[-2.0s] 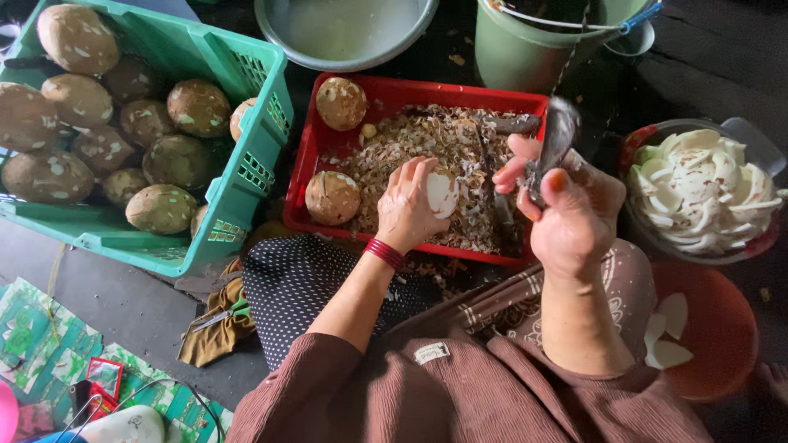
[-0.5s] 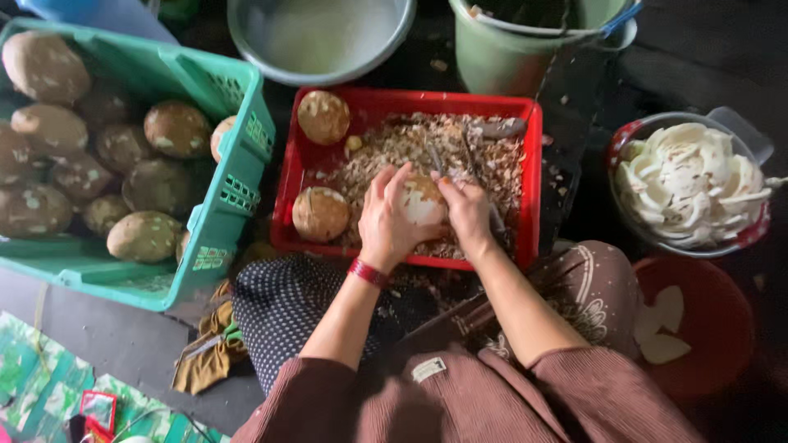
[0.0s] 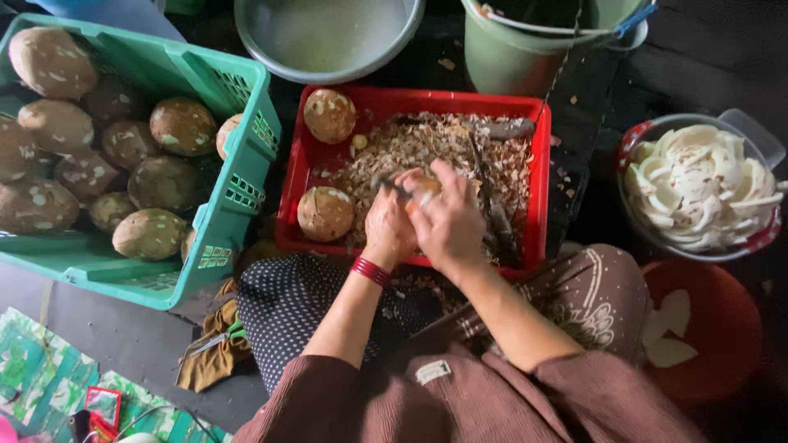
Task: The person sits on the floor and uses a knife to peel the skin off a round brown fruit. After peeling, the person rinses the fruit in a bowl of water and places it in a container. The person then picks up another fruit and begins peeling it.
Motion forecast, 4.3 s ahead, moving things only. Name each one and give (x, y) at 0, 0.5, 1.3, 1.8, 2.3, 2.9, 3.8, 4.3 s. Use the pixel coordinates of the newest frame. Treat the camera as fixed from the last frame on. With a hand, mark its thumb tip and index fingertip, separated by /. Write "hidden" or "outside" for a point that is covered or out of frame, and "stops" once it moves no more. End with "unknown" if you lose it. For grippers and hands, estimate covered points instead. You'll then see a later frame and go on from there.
metal peeler with dark handle: (396, 191) (402, 197) (432, 175) (438, 181) (446, 158) (414, 184) (435, 162) (436, 178)
left hand: (438, 209)/(422, 166) (436, 212)/(415, 165) (436, 215)/(413, 163) (442, 222)/(419, 168) (438, 229)/(412, 173) (433, 207)/(415, 162) (439, 227)/(421, 176) (442, 218)/(421, 167)
right hand: (424, 199)/(431, 187) (426, 203)/(433, 186) (432, 194)/(440, 178) (432, 184)/(431, 182) (440, 173)/(439, 165) (428, 192)/(431, 184) (433, 181)/(429, 181) (437, 179)/(434, 187)

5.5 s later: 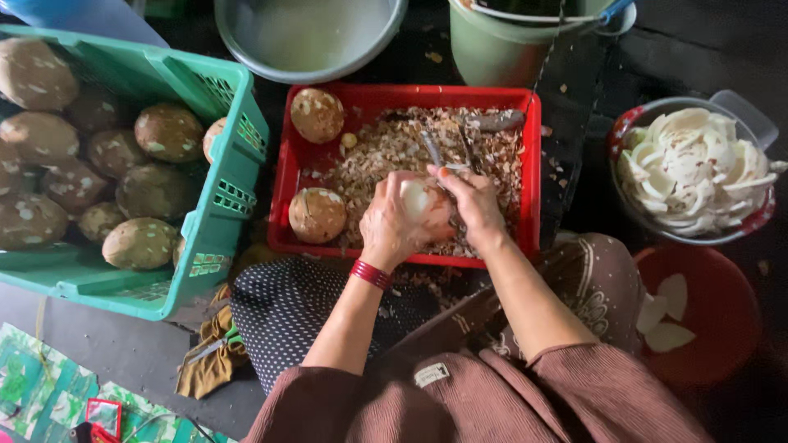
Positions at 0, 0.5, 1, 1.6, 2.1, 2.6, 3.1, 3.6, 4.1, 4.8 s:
metal peeler with dark handle: (436, 158) (425, 182) (424, 187) (441, 160) (443, 153) (433, 164) (426, 152) (437, 166) (432, 170) (432, 175)
left hand: (446, 232)/(412, 178) (432, 219)/(413, 173) (436, 211)/(412, 169) (438, 233)/(419, 178) (441, 231)/(401, 171) (435, 212)/(405, 164) (432, 231)/(406, 175) (436, 230)/(409, 175) (433, 219)/(409, 171) (431, 218)/(409, 171)
right hand: (443, 177)/(432, 174) (417, 194)/(419, 185) (426, 197)/(429, 187) (443, 168)/(432, 167) (439, 177)/(429, 189) (442, 175)/(433, 181) (422, 176)/(421, 189) (434, 170)/(423, 170) (432, 179)/(426, 173) (425, 175)/(433, 163)

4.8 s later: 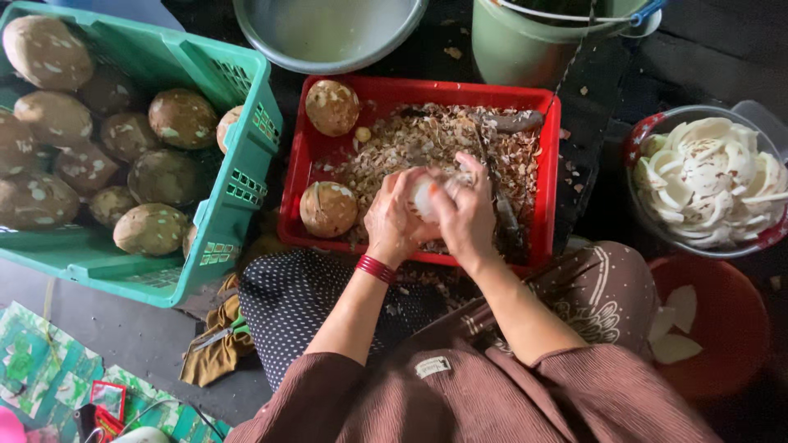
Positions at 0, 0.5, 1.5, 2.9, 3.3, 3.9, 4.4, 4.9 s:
round fruit with white flesh (coconut): (425, 199) (430, 203) (421, 200) (399, 191) (387, 187) (377, 168) (424, 189) (418, 199)
metal peeler with dark handle: (446, 175) (460, 176) (449, 168) (453, 187) (416, 201) stops
long dark knife: (495, 187) (495, 187) (495, 187) (495, 187) (495, 187) (474, 164) (453, 152) (408, 213)
left hand: (443, 219)/(424, 170) (443, 232)/(424, 177) (432, 247)/(403, 156) (343, 174)/(407, 158) (330, 181)/(381, 159) (333, 178)/(370, 151) (425, 211)/(393, 181) (429, 233)/(397, 179)
right hand: (440, 175)/(448, 163) (445, 171)/(442, 171) (457, 170)/(442, 166) (470, 165)/(450, 164) (454, 169)/(453, 172) (483, 191)/(502, 185) (462, 179)/(467, 168) (452, 248)/(457, 219)

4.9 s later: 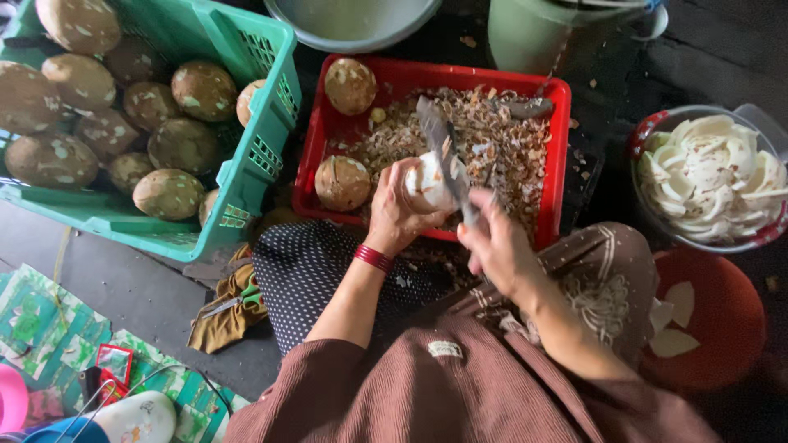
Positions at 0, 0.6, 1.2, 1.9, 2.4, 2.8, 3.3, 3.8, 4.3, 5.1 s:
long dark knife: (446, 160) (462, 202) (457, 216) (473, 186) (457, 177) (456, 190) (441, 183) (450, 209) (464, 178) (483, 192)
left hand: (442, 216)/(415, 163) (445, 217)/(416, 169) (440, 223)/(416, 173) (441, 212)/(412, 170) (439, 213)/(407, 160) (438, 217)/(404, 165) (435, 213)/(402, 168) (443, 216)/(408, 173) (436, 205)/(393, 164) (395, 189)/(385, 159)
right hand: (465, 229)/(470, 204) (473, 244)/(483, 228) (463, 240)/(471, 231) (484, 228)/(492, 226) (471, 224)/(482, 203) (482, 233)/(492, 213) (477, 221)/(493, 208) (468, 218)/(470, 216) (470, 206)/(481, 207) (473, 155)/(457, 129)

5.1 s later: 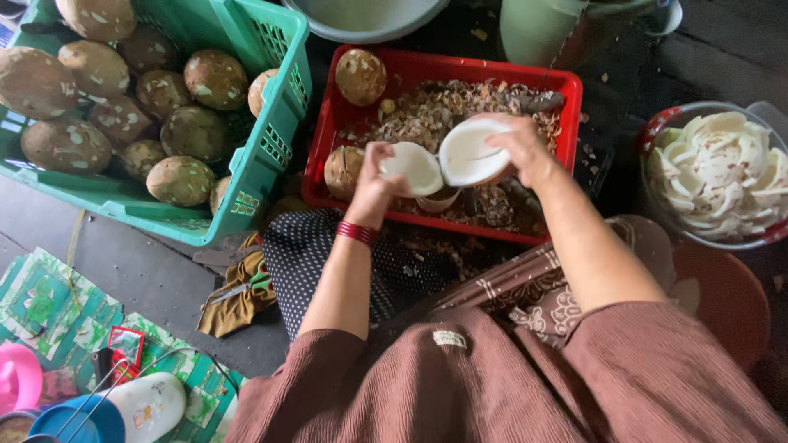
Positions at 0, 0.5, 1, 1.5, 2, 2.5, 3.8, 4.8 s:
round fruit with white flesh (coconut): (443, 160) (437, 179) (436, 148) (411, 103) (375, 4) (381, 27) outside (551, 136)
left hand: (405, 179)/(395, 149) (413, 161)/(410, 136) (416, 155)/(402, 125) (385, 150)/(402, 109) (372, 18)/outside (362, 35)/(364, 42) (348, 1)/outside (473, 148)/(472, 131)
right hand: (483, 146)/(468, 119) (462, 165)/(463, 147) (441, 170)/(462, 123) (466, 108)/(447, 94) (404, 14)/(398, 6) (404, 42)/(401, 19) outside (554, 154)/(539, 135)

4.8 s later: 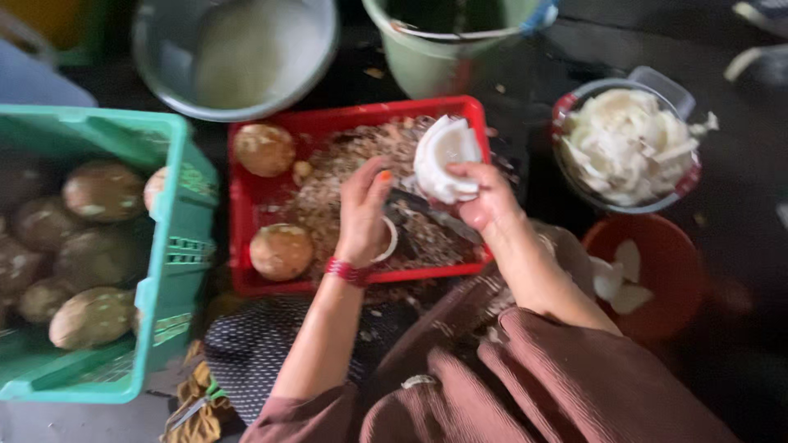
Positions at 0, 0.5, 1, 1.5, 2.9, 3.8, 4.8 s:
round fruit with white flesh (coconut): (446, 160) (606, 233) (603, 259) hidden hidden hidden hidden
round reddish-brown fruit (coconut): (103, 192) (103, 192) (103, 192) (103, 192) (103, 192) (18, 142) (370, 204)
left hand: (384, 179)/(379, 161) (308, 186)/(290, 168) (297, 181)/(279, 167) (295, 181)/(276, 167) (116, 231)/(47, 199) (65, 144)/outside (286, 428)/outside
right hand: (458, 167)/(441, 150) (609, 202)/(593, 200) (434, 199)/(420, 180) (425, 183)/(416, 172) (423, 159)/(421, 149) (432, 163)/(431, 149) (417, 161)/(410, 153)

